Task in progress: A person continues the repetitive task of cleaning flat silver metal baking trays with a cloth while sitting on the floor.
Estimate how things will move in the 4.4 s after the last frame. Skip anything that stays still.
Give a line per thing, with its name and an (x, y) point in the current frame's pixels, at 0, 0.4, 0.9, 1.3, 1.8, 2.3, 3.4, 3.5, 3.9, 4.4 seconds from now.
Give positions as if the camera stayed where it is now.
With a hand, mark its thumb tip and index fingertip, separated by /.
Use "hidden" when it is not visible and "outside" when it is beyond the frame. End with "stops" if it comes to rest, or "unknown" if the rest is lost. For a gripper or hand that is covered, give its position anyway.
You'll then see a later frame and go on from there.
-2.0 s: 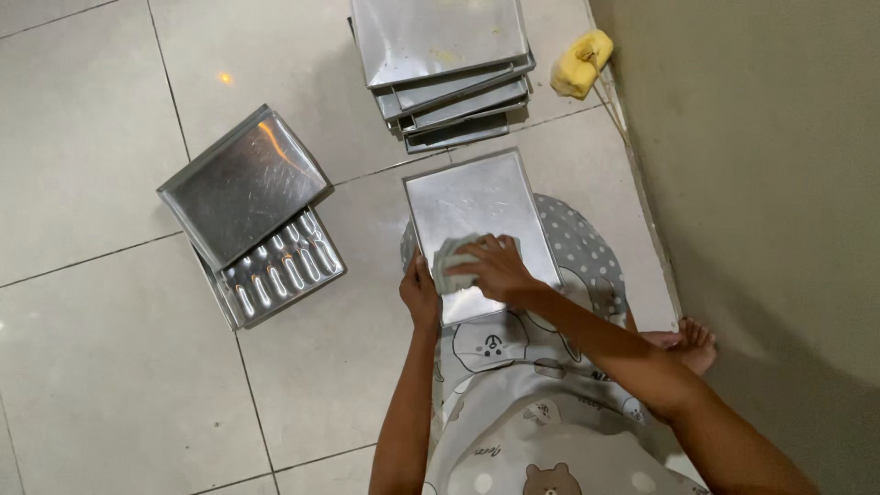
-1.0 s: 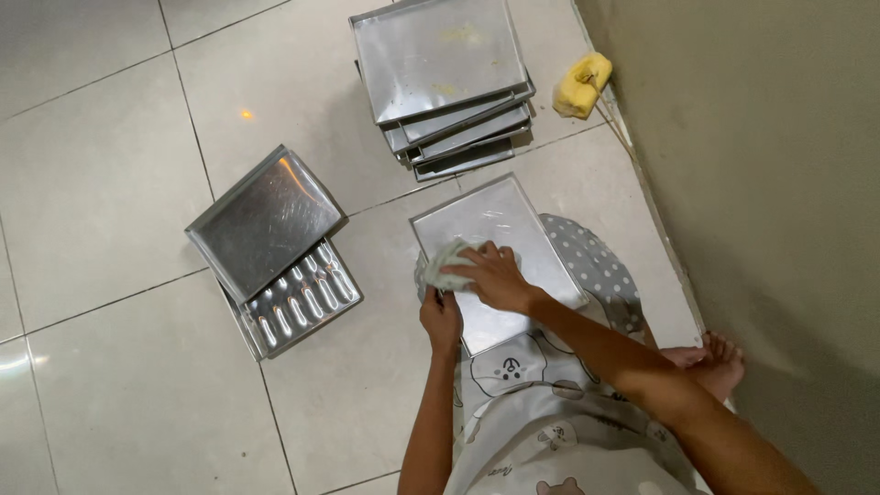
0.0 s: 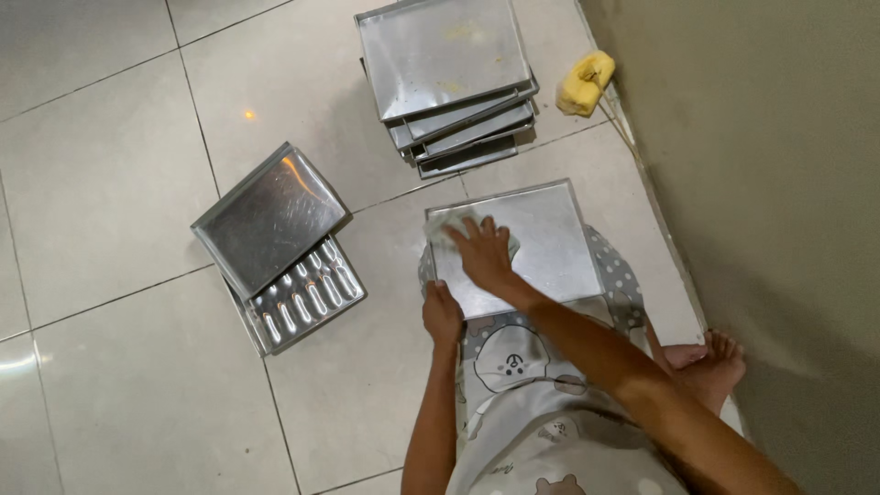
flat silver baking tray: (514, 250) (505, 251) (492, 266) (494, 271) (492, 268) (502, 277) (501, 262) (499, 262) (502, 263) (508, 266)
pale green cloth: (461, 232) (505, 217) (434, 277) (506, 228) (491, 215) (480, 236) (478, 244) (492, 209) (502, 278) (489, 294)
left hand: (438, 282)/(448, 292) (434, 280)/(444, 294) (438, 315)/(440, 325) (440, 292)/(430, 292) (431, 291)/(412, 286) (467, 313)/(428, 305) (445, 296)/(456, 309) (447, 296)/(458, 308) (455, 298)/(455, 311) (458, 309)/(459, 307)
right hand: (462, 247)/(446, 231) (505, 233)/(493, 212) (437, 300)/(419, 279) (500, 241)/(490, 222) (490, 231)/(481, 212) (482, 257)/(467, 236) (480, 266)/(466, 247) (494, 225)/(482, 204) (512, 296)/(495, 278) (498, 320)/(480, 299)

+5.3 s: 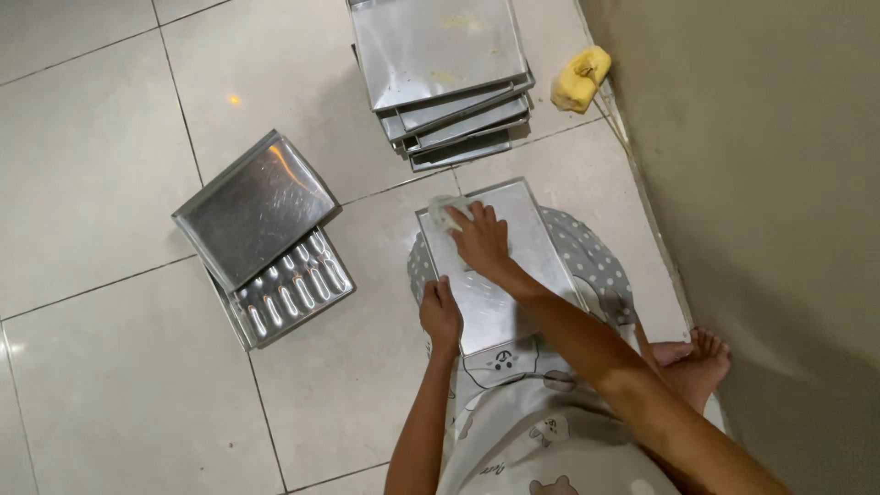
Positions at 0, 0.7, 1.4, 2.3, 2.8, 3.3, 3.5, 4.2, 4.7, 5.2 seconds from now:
flat silver baking tray: (498, 265) (486, 278) (487, 276) (523, 263) (520, 260) (506, 268) (507, 268) (509, 276) (508, 281) (515, 288)
pale green cloth: (455, 217) (468, 242) (458, 257) (460, 265) (549, 210) (528, 217) (517, 228) (487, 255) (515, 219) (500, 227)
left hand: (443, 277)/(449, 293) (473, 309)/(438, 307) (397, 263)/(394, 277) (432, 251)/(449, 260) (447, 271)/(446, 280) (432, 289)/(442, 309) (451, 288)/(444, 303) (448, 300)/(436, 306) (454, 315)/(415, 296) (451, 285)/(449, 302)
right hand: (453, 230)/(447, 210) (463, 259)/(452, 236) (460, 279)/(445, 263) (457, 284)/(449, 262) (542, 223)/(546, 205) (519, 235)/(519, 210) (507, 244)/(510, 221) (477, 275)/(474, 249) (511, 232)/(507, 213) (495, 247)/(489, 225)

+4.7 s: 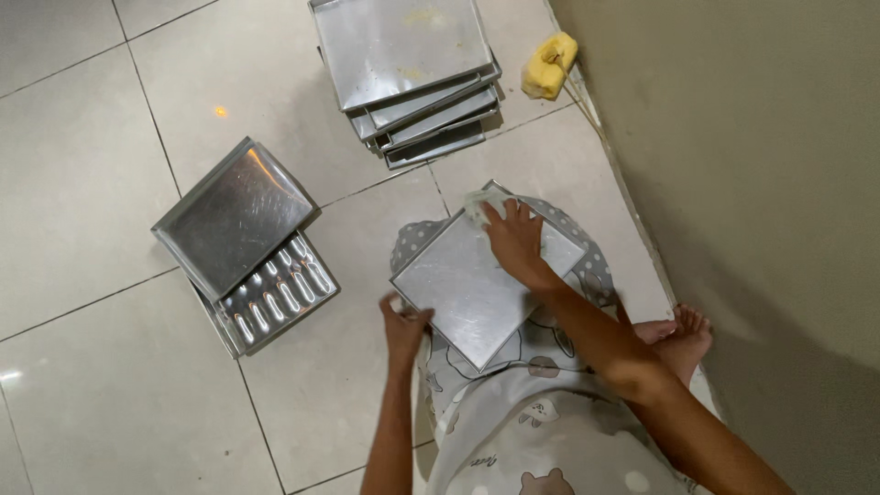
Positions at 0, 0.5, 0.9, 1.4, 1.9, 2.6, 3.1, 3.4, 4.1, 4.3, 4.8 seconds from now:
flat silver baking tray: (488, 272) (496, 279) (481, 249) (503, 255) (498, 253) (500, 253) (468, 246) (480, 249) (483, 254) (485, 252) (472, 251)
pale green cloth: (491, 210) (477, 220) (440, 245) (511, 270) (480, 264) (463, 281) (448, 274) (439, 219) (452, 210) (468, 266) (478, 212)
left hand: (436, 310)/(397, 293) (432, 280)/(432, 297) (448, 303)/(446, 309) (455, 298)/(452, 300) (431, 295)/(451, 293) (439, 304)/(449, 301) (425, 295)/(432, 299) (447, 295)/(436, 299) (440, 295)/(438, 302) stops
right hand: (487, 224)/(483, 206) (472, 239)/(466, 218) (436, 268)/(430, 240) (507, 293)/(503, 265) (474, 285)/(473, 249) (463, 305)/(454, 277) (452, 299)/(441, 274) (434, 235)/(431, 210) (452, 220)/(448, 197) (471, 286)/(459, 259) (477, 230)/(473, 202)

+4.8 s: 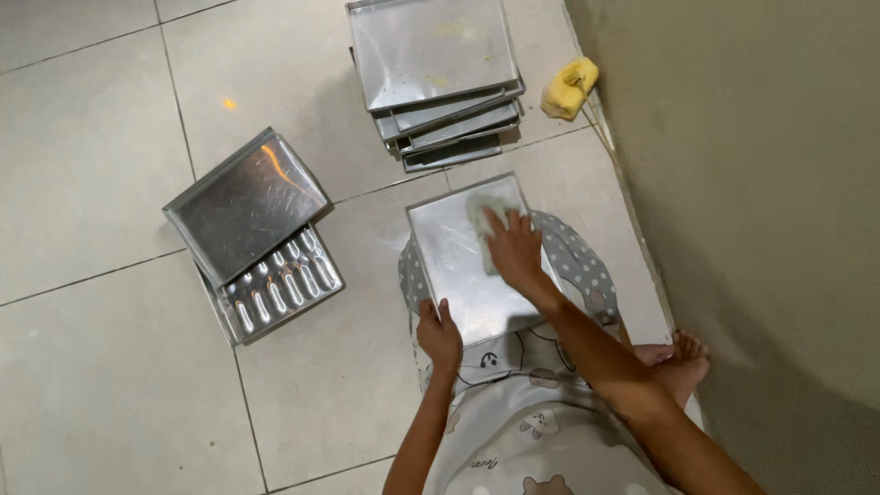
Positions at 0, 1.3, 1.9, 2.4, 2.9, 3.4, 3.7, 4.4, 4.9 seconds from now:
flat silver baking tray: (481, 258) (476, 267) (481, 267) (478, 267) (486, 268) (486, 268) (486, 269) (494, 274) (488, 267)
pale green cloth: (491, 221) (491, 260) (470, 279) (464, 245) (428, 234) (432, 243) (451, 292) (483, 300) (483, 247)
left hand: (441, 301)/(437, 304) (436, 311)/(435, 316) (436, 309)/(436, 316) (427, 307)/(438, 315) (426, 310)/(438, 317) (432, 308)/(440, 315) (423, 311)/(435, 311) (440, 312)/(443, 320) (462, 242)/(439, 214)
right hand: (488, 238)/(486, 211) (488, 286)/(486, 252) (479, 308)/(467, 277) (462, 271)/(460, 241) (427, 259)/(429, 222) (433, 271)/(431, 235) (456, 320)/(446, 285) (483, 326)/(477, 296) (546, 256)/(542, 233)

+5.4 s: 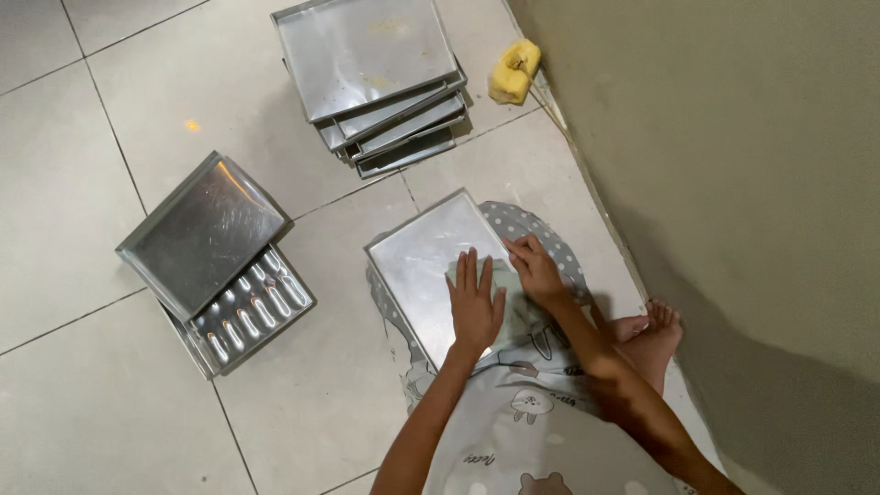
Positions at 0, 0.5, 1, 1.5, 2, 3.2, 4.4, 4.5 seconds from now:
flat silver baking tray: (451, 279) (450, 279) (451, 278) (450, 276) (451, 274) (450, 264) (453, 255) (457, 257)
pale green cloth: (485, 287) (473, 239) (479, 250) (487, 284) (481, 275) (462, 217) (433, 253) (428, 241)
left hand: (502, 288)/(492, 258) (473, 222)/(455, 194) (479, 232)/(470, 202) (488, 289)/(480, 251) (485, 270)/(475, 235) (474, 228)/(458, 195) (436, 259)/(426, 222) (432, 238)/(421, 205)
right hand: (512, 255)/(502, 237) (510, 268)/(501, 247) (517, 272)/(513, 258) (515, 268)/(508, 247) (514, 262)/(508, 247) (516, 256)/(512, 241) (515, 255)/(513, 233) (517, 256)/(516, 235)

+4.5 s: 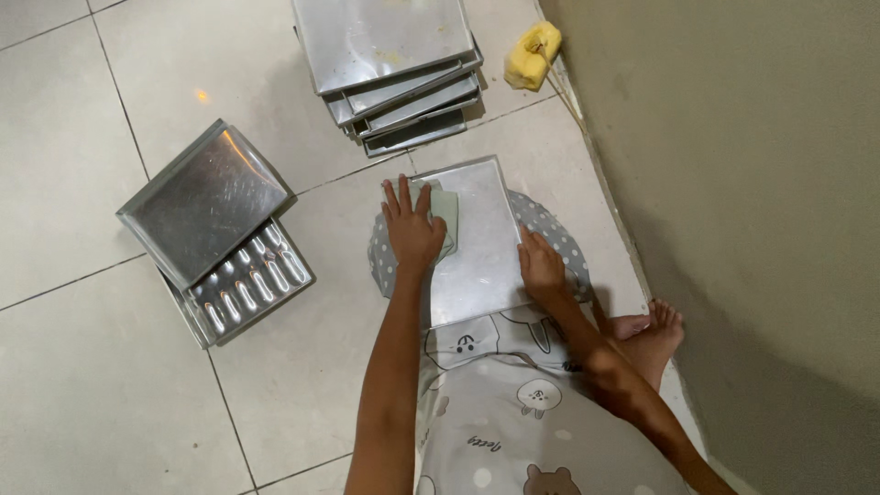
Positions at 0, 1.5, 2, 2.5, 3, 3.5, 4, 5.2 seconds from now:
flat silver baking tray: (459, 242) (454, 246) (449, 249) (451, 245) (457, 261) (454, 268) (461, 265) (462, 269)
pale green cloth: (432, 224) (477, 221) (480, 201) (496, 256) (496, 272) (496, 281) (477, 220) (485, 257)
left hand: (436, 221)/(427, 186) (481, 222)/(471, 185) (494, 203)/(486, 170) (504, 257)/(503, 225) (516, 286)/(513, 250) (516, 295)/(516, 268) (487, 215)/(483, 192) (496, 268)/(494, 235)
right hand: (521, 245)/(521, 223) (518, 246)/(516, 229) (519, 258)/(513, 231) (525, 249)/(516, 224) (536, 283)/(521, 264) (502, 208)/(502, 211) (502, 210)/(503, 207) (496, 211)/(497, 195)

